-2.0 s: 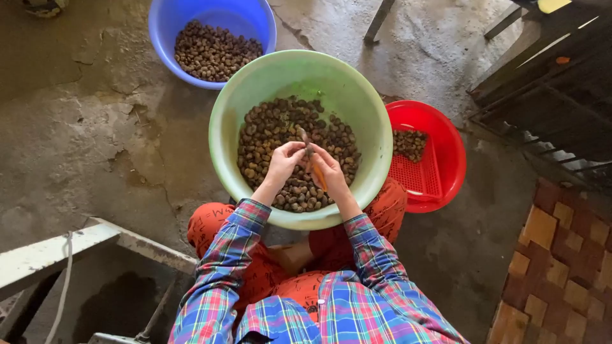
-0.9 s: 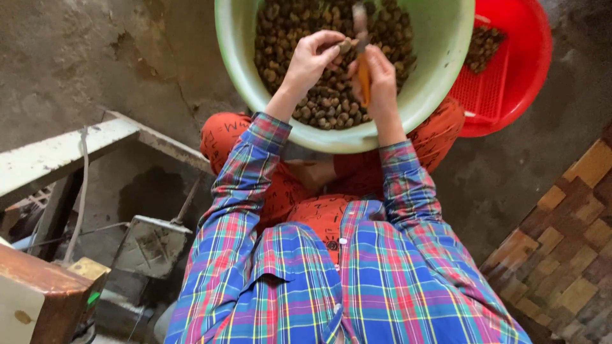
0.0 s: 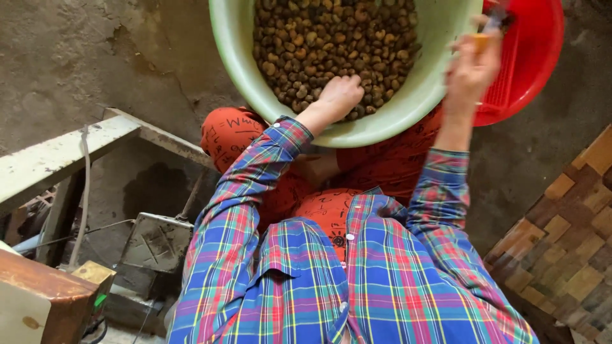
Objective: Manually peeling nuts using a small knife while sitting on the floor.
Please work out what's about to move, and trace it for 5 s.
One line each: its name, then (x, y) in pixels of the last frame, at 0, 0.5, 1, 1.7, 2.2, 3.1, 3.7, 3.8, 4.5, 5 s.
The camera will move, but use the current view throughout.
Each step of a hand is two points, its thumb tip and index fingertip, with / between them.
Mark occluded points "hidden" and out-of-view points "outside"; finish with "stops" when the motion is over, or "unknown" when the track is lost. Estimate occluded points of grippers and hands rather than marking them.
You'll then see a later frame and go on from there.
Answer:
small knife with orange handle: (488, 31) (364, 61) (381, 52) (385, 52) (365, 60) (413, 54) (408, 54) (406, 54) (365, 70) (380, 62)
left hand: (352, 94)/(351, 95) (354, 44)/(360, 27) (362, 50)/(367, 36) (360, 48)/(365, 33) (361, 50)/(360, 14) (343, 77)/(343, 74) (345, 59)/(349, 51) (345, 55)/(346, 51) (356, 63)/(364, 55) (355, 59)/(363, 54)
right hand: (466, 34)/(476, 18) (370, 59)/(368, 35) (390, 50)/(376, 44) (395, 49)/(379, 36) (371, 59)/(371, 33) (422, 48)/(402, 36) (425, 49)/(398, 39) (422, 47)/(396, 38) (371, 72)/(365, 46) (388, 59)/(373, 49)

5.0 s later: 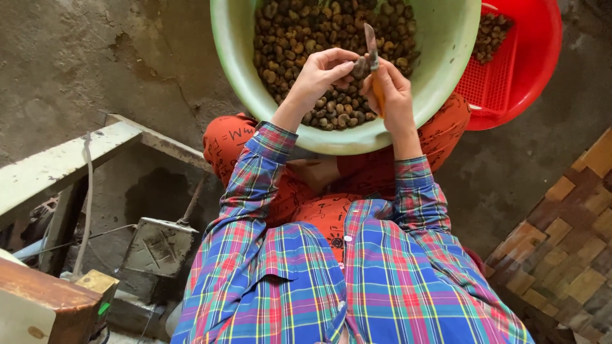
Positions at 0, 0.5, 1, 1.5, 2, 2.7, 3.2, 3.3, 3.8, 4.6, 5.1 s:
small knife with orange handle: (375, 69) (366, 75) (370, 66) (371, 68) (365, 70) (373, 63) (538, 35) (525, 40) (348, 34) (349, 53) (347, 61)
left hand: (350, 66)/(358, 60) (345, 55)/(354, 50) (350, 61)/(358, 50) (351, 60)/(360, 54) (349, 60)/(357, 54) (354, 67)/(353, 72) (273, 68)/(275, 64) (275, 67)/(274, 66) (329, 31)/(331, 29) (332, 50)/(335, 41) (333, 48)/(340, 38)
right hand: (383, 66)/(368, 56) (370, 74)/(365, 49) (379, 64)/(372, 43) (379, 63)/(366, 52) (370, 68)/(364, 47) (362, 72)/(365, 70) (514, 30)/(519, 33) (512, 34)/(529, 28) (361, 30)/(346, 28) (358, 57)/(348, 45) (354, 60)/(348, 40)

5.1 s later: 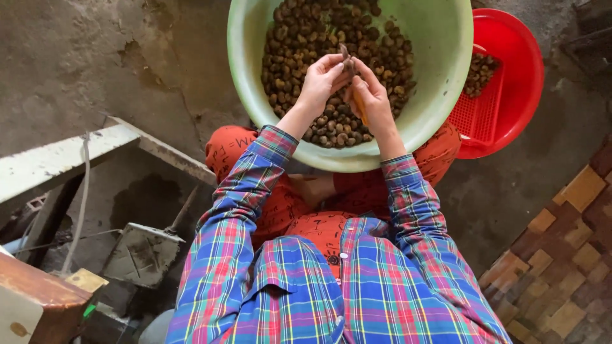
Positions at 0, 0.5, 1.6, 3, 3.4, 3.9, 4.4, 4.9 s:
small knife with orange handle: (353, 78) (346, 69) (342, 74) (362, 68) (360, 68) (373, 72) (518, 81) (367, 81)
left hand: (340, 66)/(346, 58) (336, 66)/(342, 54) (333, 65)/(333, 45) (342, 69)/(345, 61) (340, 67)/(343, 58) (348, 73)/(348, 58) (327, 112)/(326, 111) (345, 68)/(352, 50)
right hand: (359, 78)/(354, 59) (351, 83)/(347, 62) (346, 89)/(343, 67) (364, 72)/(354, 60) (364, 74)/(356, 61) (360, 74)/(360, 69) (497, 83)/(523, 66) (373, 76)/(362, 63)

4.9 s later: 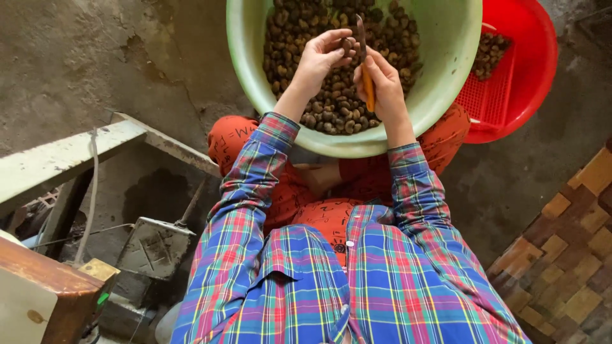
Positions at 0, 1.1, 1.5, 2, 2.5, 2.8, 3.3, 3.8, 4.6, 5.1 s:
brown nut: (348, 44) (351, 43) (352, 44) (353, 46) (357, 48) stops
left hand: (342, 51)/(349, 31) (346, 48)/(349, 35) (346, 52)/(346, 37) (347, 49)/(346, 37) (348, 50)/(352, 44) (346, 47)/(349, 48) (348, 49)/(351, 50) (346, 47)/(349, 48) (349, 49)/(351, 49) (353, 56)/(354, 45)

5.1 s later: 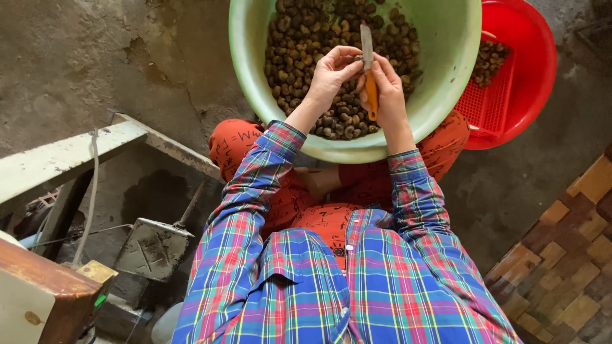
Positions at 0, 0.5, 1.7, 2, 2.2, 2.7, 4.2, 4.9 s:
small knife with orange handle: (369, 71) (379, 66) (414, 58) (372, 65) (367, 71) (377, 67) (373, 69) (385, 63)
left hand: (359, 63)/(360, 53) (359, 59)/(360, 55) (332, 75)/(335, 73) (355, 62)/(359, 55) stops
right hand: (378, 63)/(367, 51) (385, 60)/(373, 50) (409, 63)/(413, 47) (376, 69)/(374, 51) (372, 72)/(368, 55) (382, 66)/(374, 54) (378, 66)/(373, 51) (390, 63)/(379, 50)

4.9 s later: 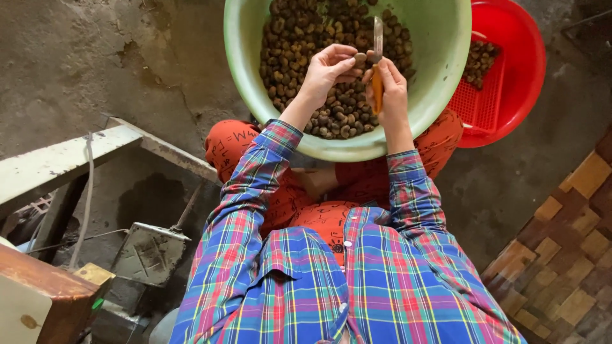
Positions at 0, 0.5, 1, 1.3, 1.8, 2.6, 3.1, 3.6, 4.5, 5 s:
small knife with orange handle: (378, 63) (364, 70) (371, 67) (371, 64) (372, 60) (413, 56) (352, 73) (344, 80) (344, 85) (347, 84)
brown nut: hidden hidden hidden hidden hidden hidden (324, 55) (336, 66) (334, 69) (337, 74)
left hand: (352, 62)/(355, 53) (354, 60)/(346, 30) (348, 62)/(339, 26) (351, 62)/(340, 23) (354, 67)/(354, 48) (311, 73)/(310, 71) (320, 63)/(320, 44) (333, 67)/(336, 51) (330, 74)/(331, 63) (333, 79)/(335, 68)
right hand: (382, 63)/(372, 51) (370, 67)/(366, 49) (375, 65)/(367, 53) (377, 63)/(368, 51) (360, 66)/(360, 65) (409, 65)/(413, 51) (357, 69)/(345, 57) (352, 75)/(345, 55) (353, 76)/(342, 63) (356, 78)/(347, 64)

